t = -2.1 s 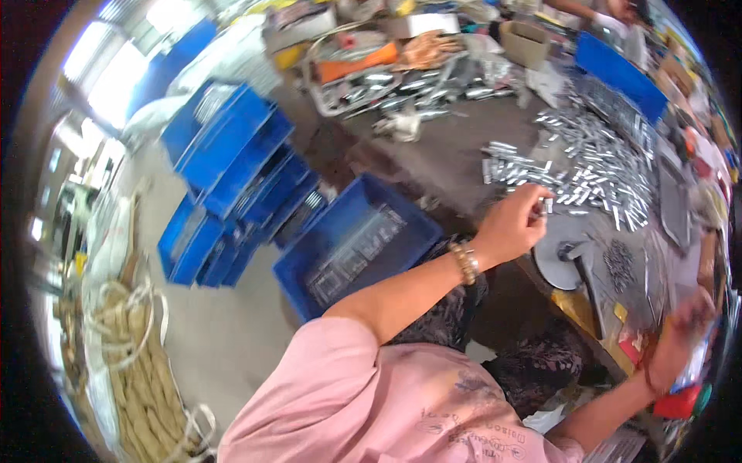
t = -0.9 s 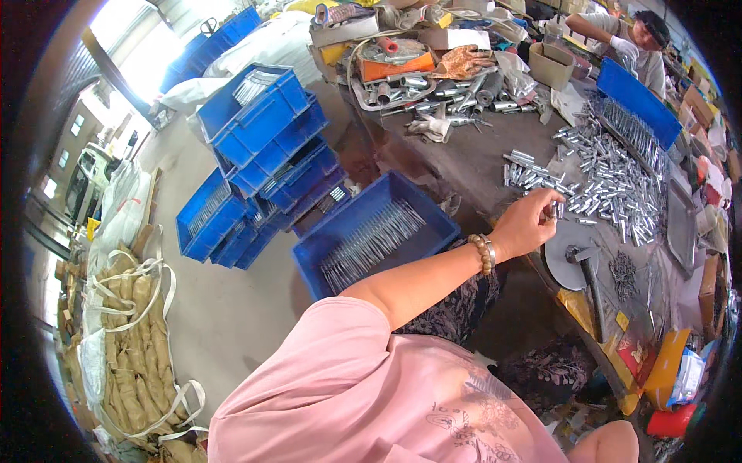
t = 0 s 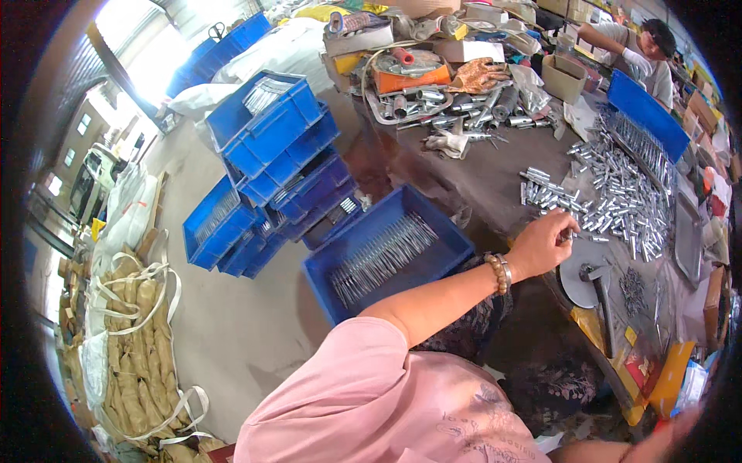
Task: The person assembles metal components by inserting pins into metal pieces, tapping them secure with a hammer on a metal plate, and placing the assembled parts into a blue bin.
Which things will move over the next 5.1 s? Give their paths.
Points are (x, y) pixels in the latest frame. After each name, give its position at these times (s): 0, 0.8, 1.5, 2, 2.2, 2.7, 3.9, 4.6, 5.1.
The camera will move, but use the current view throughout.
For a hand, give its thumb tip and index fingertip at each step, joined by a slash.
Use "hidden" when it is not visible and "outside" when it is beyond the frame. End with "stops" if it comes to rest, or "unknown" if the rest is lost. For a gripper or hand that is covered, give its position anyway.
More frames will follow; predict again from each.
silver metal sleeve: (570, 233) (561, 269) (565, 275) (565, 278) (566, 276) (564, 277) (566, 274) (566, 271) (569, 279)
thin metal rod: hidden (581, 298) (579, 290) (578, 291) (578, 290) (572, 286) hidden hidden (584, 295)
left hand: (568, 242)/(573, 228) (559, 273)/(565, 267) (559, 275)/(565, 269) (560, 276)/(564, 270) (560, 276)/(564, 271) (557, 276)/(563, 271) (557, 274)/(564, 270) (557, 272)/(565, 269) (563, 277)/(566, 270)

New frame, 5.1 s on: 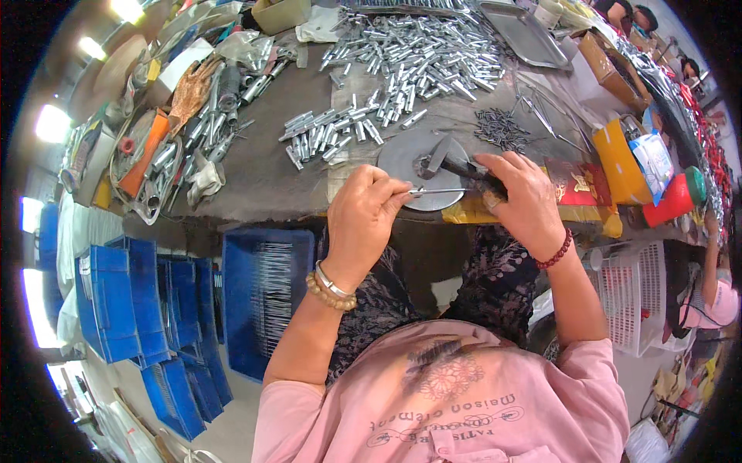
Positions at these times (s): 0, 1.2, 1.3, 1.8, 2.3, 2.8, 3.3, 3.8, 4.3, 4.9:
hammer with dark handle: (470, 172) (464, 149) (464, 149) (464, 149) (464, 149) (464, 149) (464, 149) (463, 154) (468, 178) (466, 177)
right hand: (494, 192)/(482, 158) (462, 198)/(450, 188) (461, 199)/(449, 188) (455, 183)/(444, 171) (447, 174)/(432, 166) (431, 183)/(414, 154) (429, 187)/(408, 166) (489, 178)/(470, 144) (494, 210)/(467, 175) (494, 208)/(470, 167)

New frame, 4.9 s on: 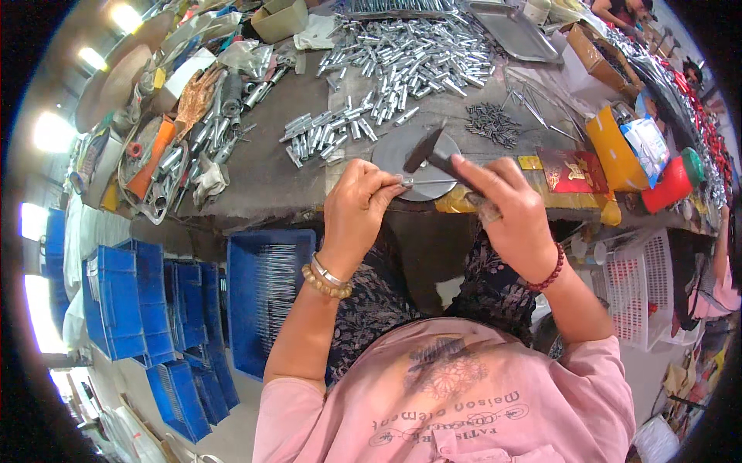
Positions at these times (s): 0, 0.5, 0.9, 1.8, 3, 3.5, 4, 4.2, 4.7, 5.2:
silver metal sleeve: (406, 182) (406, 191) (405, 184) (258, 322) hidden hidden hidden hidden hidden hidden
thin metal rod: (436, 182) (429, 201) (422, 216) hidden hidden hidden hidden hidden hidden hidden
silver metal sleeve: hidden hidden hidden hidden hidden (328, 142) (400, 180) (407, 183) (404, 184) (404, 189)
left hand: (395, 188)/(394, 179) (396, 193)/(396, 179) (390, 200)/(378, 170) (269, 319)/(255, 319) (268, 202)/(265, 198) (335, 148)/(329, 144) (390, 176)/(397, 163) (404, 187)/(405, 177) (396, 191)/(396, 178) (398, 196)/(398, 184)
right hand: (486, 197)/(458, 157) (456, 217)/(453, 205) (433, 244)/(424, 227) (443, 183)/(437, 151) (427, 211)/(419, 166) (511, 181)/(512, 154) (557, 143)/(557, 133) (526, 162)/(526, 146) (449, 193)/(443, 187) (437, 193)/(430, 189)

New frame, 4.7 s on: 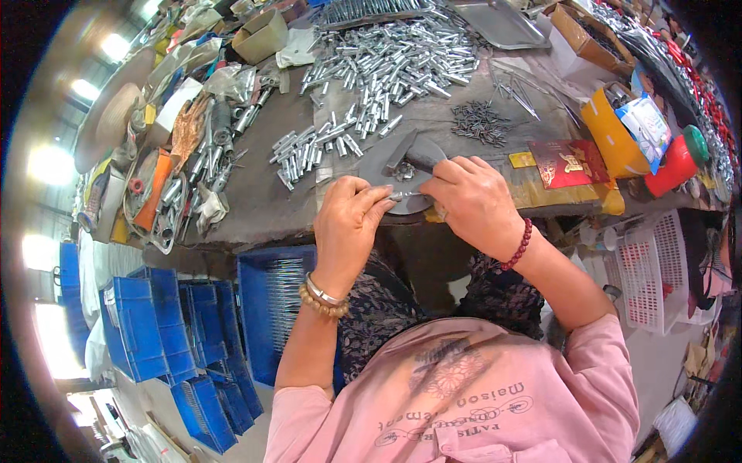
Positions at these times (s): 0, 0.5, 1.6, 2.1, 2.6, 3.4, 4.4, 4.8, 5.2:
hammer with dark handle: (429, 157) (429, 157) (429, 157) (429, 157) (429, 157) (429, 157) (439, 177) (437, 170) (439, 159)
thin metal rod: (414, 194) (407, 198) (432, 192) (423, 194) (422, 193) hidden (430, 195) (428, 193) (419, 212)
right hand: (439, 200)/(433, 196) (427, 202)/(419, 199) (514, 133)/(520, 124) (441, 175)/(434, 161) (440, 177)/(432, 162) (420, 196)/(412, 186) (473, 199)/(442, 164) (467, 194)/(437, 166) (448, 223)/(447, 216)

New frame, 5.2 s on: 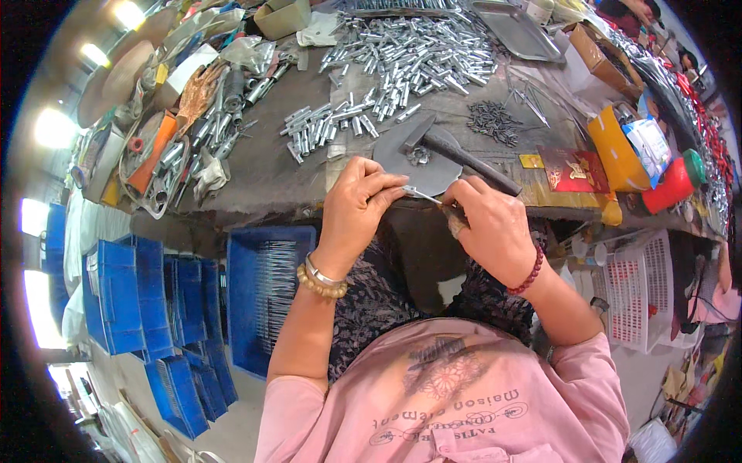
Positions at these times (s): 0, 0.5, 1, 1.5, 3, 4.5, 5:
silver metal sleeve: (409, 189) (407, 184) (296, 251) hidden hidden hidden hidden
thin metal rod: (430, 198) (420, 219) (324, 277) hidden hidden hidden hidden
left hand: (401, 194)/(401, 178) (401, 202)/(379, 172) (307, 262)/(288, 253) (268, 338)/(263, 339) (377, 134)/(368, 125) (386, 180)/(388, 169) (393, 184)/(392, 173)
right hand: (458, 211)/(458, 205) (438, 256)/(424, 234) (454, 184)/(432, 158) (433, 187)/(422, 152) (405, 215)/(398, 172) (470, 189)/(462, 175) (454, 186)/(447, 181)

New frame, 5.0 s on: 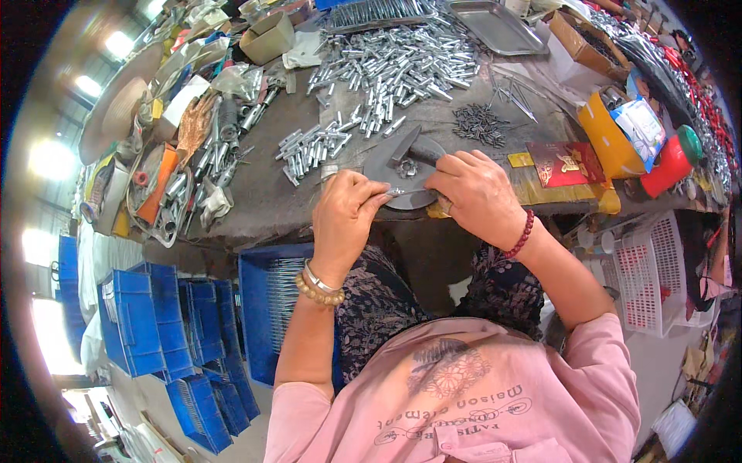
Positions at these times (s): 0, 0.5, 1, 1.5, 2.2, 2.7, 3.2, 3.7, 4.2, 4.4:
hammer with dark handle: (432, 152) (432, 152) (432, 152) (432, 152) (432, 152) (432, 152) (432, 167) (439, 169) (425, 171) (433, 175)
right hand: (442, 194)/(435, 190) (439, 195)/(423, 188) (517, 122)/(508, 112) (446, 163)/(430, 151) (415, 188)/(395, 163) (402, 206)/(383, 186) (453, 176)/(437, 147) (468, 196)/(432, 166) (459, 195)/(424, 168) (457, 191)/(431, 165)

